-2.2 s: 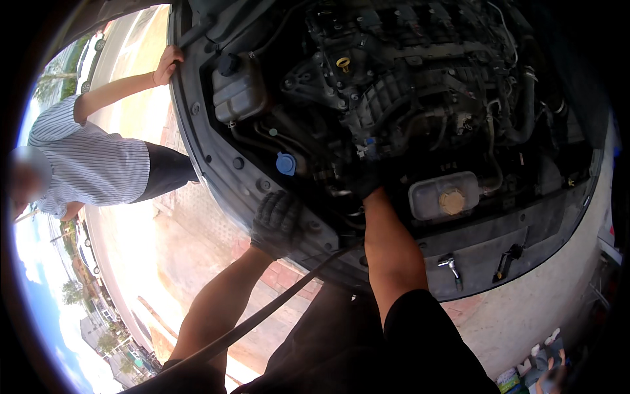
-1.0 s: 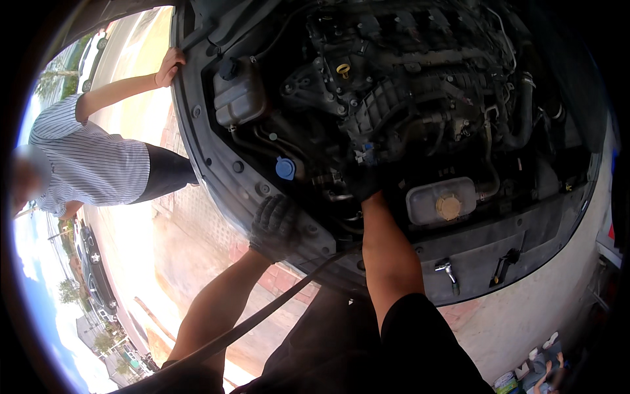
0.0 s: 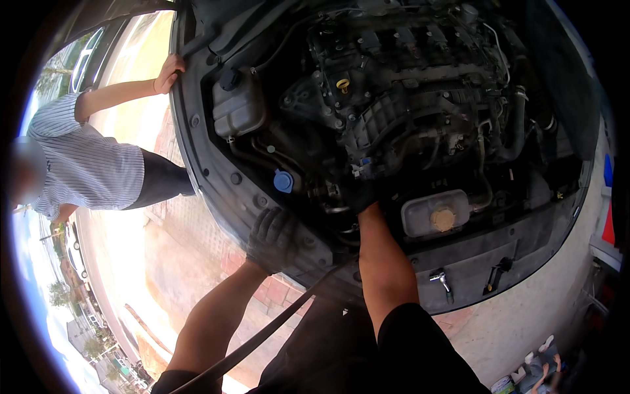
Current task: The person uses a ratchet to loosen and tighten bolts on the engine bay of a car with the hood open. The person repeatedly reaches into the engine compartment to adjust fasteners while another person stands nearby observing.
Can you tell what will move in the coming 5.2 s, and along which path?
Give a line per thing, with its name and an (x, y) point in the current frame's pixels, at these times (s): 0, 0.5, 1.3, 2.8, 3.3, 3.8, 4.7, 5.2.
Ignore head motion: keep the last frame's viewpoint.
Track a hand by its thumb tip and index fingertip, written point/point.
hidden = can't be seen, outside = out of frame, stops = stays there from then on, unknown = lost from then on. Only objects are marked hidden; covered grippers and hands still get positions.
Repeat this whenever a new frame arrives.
left hand: (299, 238)/(293, 216) (304, 240)/(290, 219) (295, 239)/(290, 217) (314, 225)/(300, 208) (326, 227)/(313, 215) (331, 235)/(315, 222) (326, 232)/(311, 220) (322, 224)/(310, 216)
right hand: (366, 163)/(351, 154) (350, 165)/(341, 155) (367, 161)/(353, 152) (463, 290)/(464, 283) (445, 50)/(438, 45) outside (496, 197)/(493, 182) (438, 282)/(443, 270)

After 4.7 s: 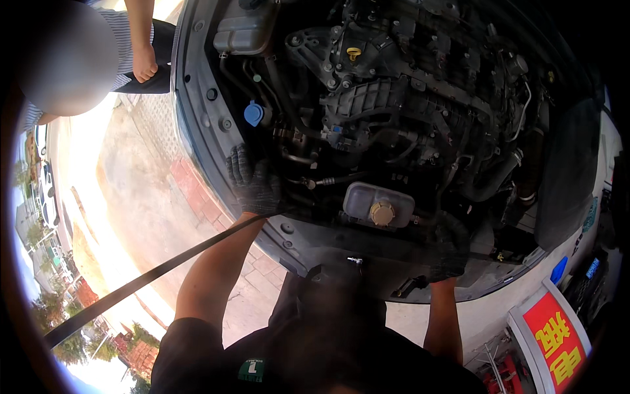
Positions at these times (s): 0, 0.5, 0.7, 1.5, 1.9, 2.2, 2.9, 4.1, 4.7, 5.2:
chrome ratchet wrench with dark grip: (358, 268) (362, 264) (363, 266) (347, 288) (369, 296) (504, 303) hidden (338, 324) (350, 331) (361, 243)
small chrome socket: (351, 259) (355, 256) (355, 257) (341, 273) (360, 281) hidden hidden (278, 254) (278, 254) hidden
left hand: (274, 175)/(265, 158) (273, 166)/(266, 153) (276, 165)/(267, 151) (333, 288)/(339, 272) (355, 295)/(355, 283) (331, 278)/(326, 281) (276, 245)/(270, 241) (323, 314)/(336, 297) (332, 316)/(339, 308) (346, 219)/(353, 199)
right hand: (441, 224)/(445, 210) (356, 265)/(365, 256) (356, 267)/(361, 260) (336, 296)/(347, 268) (371, 299)/(379, 279) (501, 288)/(502, 285) (491, 268)/(487, 263) (334, 317)/(346, 296) (352, 326)/(356, 306) (349, 257)/(348, 243)

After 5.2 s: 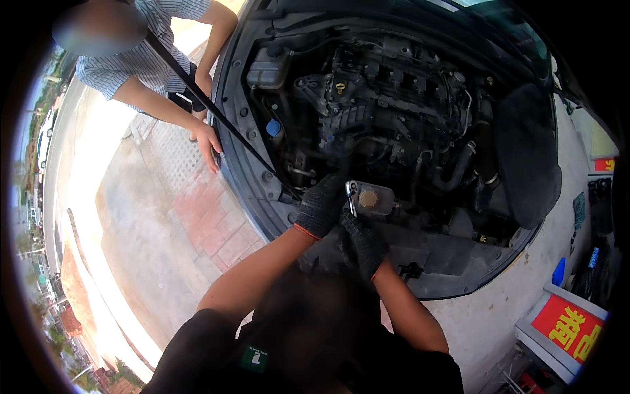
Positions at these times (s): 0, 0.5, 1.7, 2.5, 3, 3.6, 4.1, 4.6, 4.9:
chrome ratchet wrench with dark grip: (352, 205) (337, 152) (344, 152) (355, 142) (347, 147) (346, 147) (356, 143) (353, 215) (340, 211)
left hand: (340, 194)/(344, 177) (340, 138)/(335, 136) (335, 133)/(330, 132) (344, 129)/(335, 132) (349, 129)/(337, 129) (345, 129)/(332, 130) (336, 127)/(329, 126) (349, 228)/(348, 217) (296, 264)/(292, 258)
right hand: (345, 222)/(343, 214) (327, 166)/(328, 158) (343, 163)/(349, 154) (352, 146)/(359, 137) (346, 150)/(358, 140) (341, 152)/(355, 139) (360, 150)/(365, 142) (355, 232)/(349, 212) (336, 216)/(335, 201)

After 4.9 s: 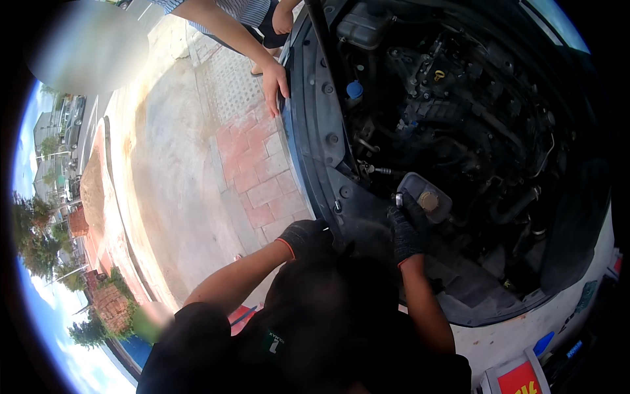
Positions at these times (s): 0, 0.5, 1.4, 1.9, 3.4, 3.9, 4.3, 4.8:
chrome ratchet wrench with dark grip: (400, 205) (336, 182) (330, 195) stops
left hand: (331, 240)/(329, 232) (326, 215)/(327, 203) (329, 128)/(327, 106) (334, 129)/(332, 105) stops
right hand: (392, 208)/(396, 191) (335, 170)/(339, 167) (430, 129)/(435, 126) (428, 121)/(435, 111) (433, 134)/(440, 121) (438, 135)/(442, 116) (429, 133)/(438, 118) (437, 123)/(442, 116)

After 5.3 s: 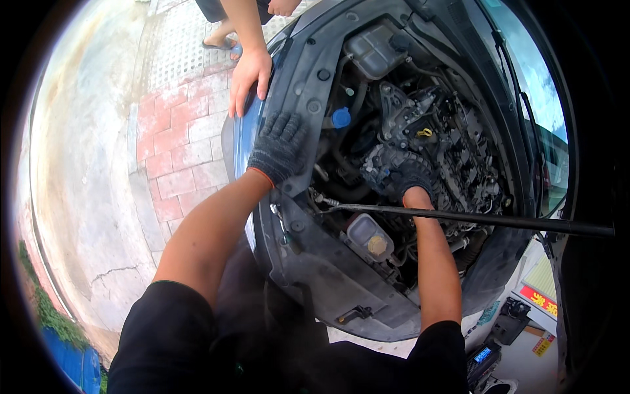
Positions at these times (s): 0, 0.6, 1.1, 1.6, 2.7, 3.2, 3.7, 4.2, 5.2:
left hand: (299, 154)/(305, 125) (300, 154)/(305, 124) (300, 153)/(305, 125) (299, 152)/(304, 124) (302, 153)/(306, 125) (280, 145)/(281, 124) (379, 169)/(377, 153) (379, 166)/(370, 153) (382, 169)/(387, 160)
right hand: (394, 173)/(400, 160) (386, 182)/(397, 164) (389, 174)/(399, 161) (389, 175)/(400, 160) (389, 186)/(397, 167) (410, 197)/(415, 196) (377, 256)/(379, 252) (377, 260)/(380, 255) (372, 263)/(379, 257)

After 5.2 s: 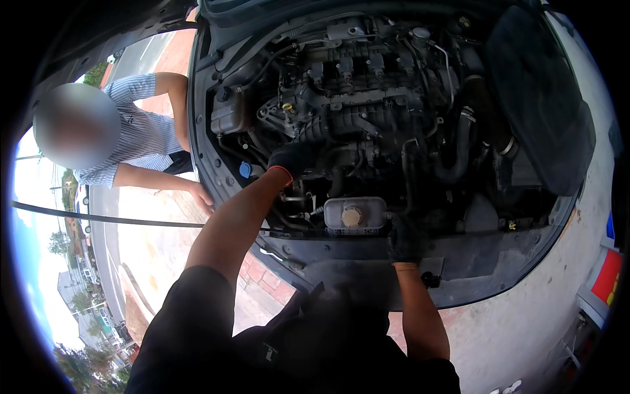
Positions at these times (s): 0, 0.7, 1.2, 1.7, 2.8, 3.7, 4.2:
left hand: (315, 156)/(319, 144) (315, 155)/(319, 144) (310, 158)/(309, 149) (311, 155)/(308, 151) (309, 156)/(309, 146) (302, 284)/(298, 284) (274, 311)/(279, 320)
right hand: (394, 228)/(396, 218) (393, 229)/(396, 218) (394, 229)/(396, 218) (394, 231)/(396, 219) (395, 228)/(396, 218) (315, 166)/(326, 156) (328, 149)/(330, 142)

